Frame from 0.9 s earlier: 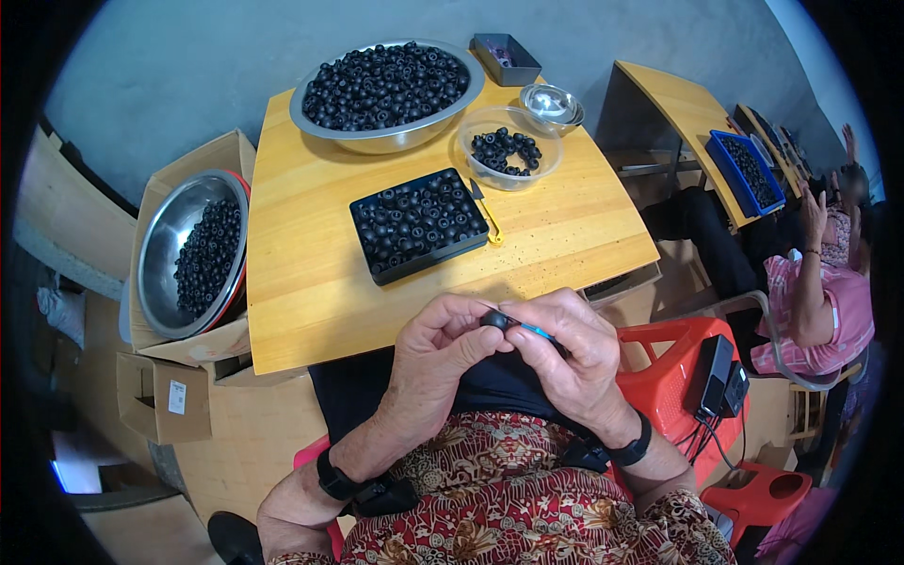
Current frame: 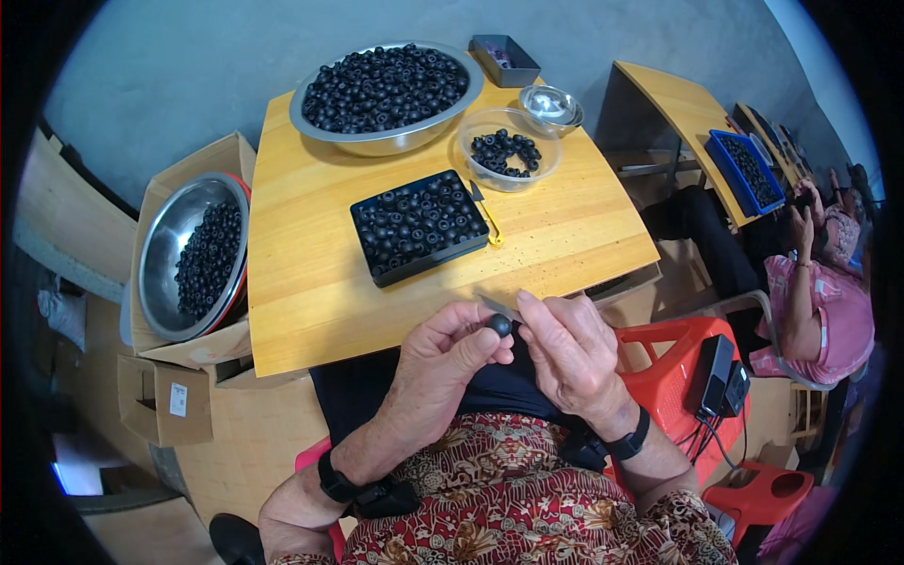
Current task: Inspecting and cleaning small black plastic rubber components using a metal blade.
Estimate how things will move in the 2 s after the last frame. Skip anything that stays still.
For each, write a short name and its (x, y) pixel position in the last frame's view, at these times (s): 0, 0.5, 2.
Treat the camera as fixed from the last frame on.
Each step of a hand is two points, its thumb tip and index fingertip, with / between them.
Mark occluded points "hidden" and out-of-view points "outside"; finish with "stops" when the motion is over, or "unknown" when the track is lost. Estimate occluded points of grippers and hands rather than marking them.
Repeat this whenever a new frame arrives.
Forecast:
metal blade with blue handle: (503, 309) (497, 325) (497, 367)
right hand: (527, 331)/(527, 294) (527, 342)/(520, 307) (521, 354)/(513, 325)

